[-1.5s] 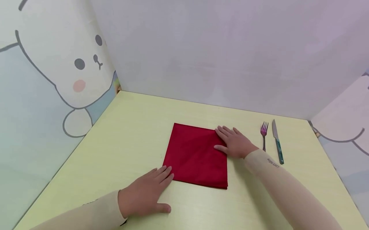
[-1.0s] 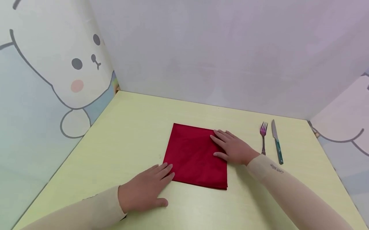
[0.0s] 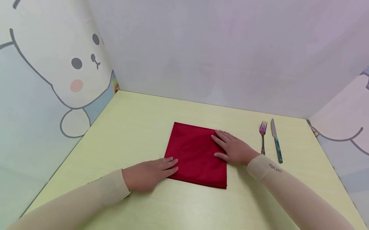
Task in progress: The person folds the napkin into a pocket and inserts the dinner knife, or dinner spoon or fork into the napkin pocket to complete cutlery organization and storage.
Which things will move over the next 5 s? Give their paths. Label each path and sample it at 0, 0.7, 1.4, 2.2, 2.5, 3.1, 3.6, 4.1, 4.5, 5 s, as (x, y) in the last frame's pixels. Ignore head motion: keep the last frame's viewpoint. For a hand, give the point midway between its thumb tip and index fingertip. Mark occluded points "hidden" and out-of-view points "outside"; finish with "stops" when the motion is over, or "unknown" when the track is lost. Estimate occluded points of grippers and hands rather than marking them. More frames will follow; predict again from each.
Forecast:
red cloth napkin: (197, 154) (198, 155) (197, 154) (197, 153) (197, 153) (197, 151) (194, 150) (194, 146) (199, 161) (196, 154)
left hand: (167, 177) (171, 177) (187, 178) (225, 191) (221, 188) (222, 181) (218, 174) (216, 171) (203, 155) (188, 137)
right hand: (214, 147) (224, 163) (230, 199) (228, 201) (230, 205) (226, 208) unknown

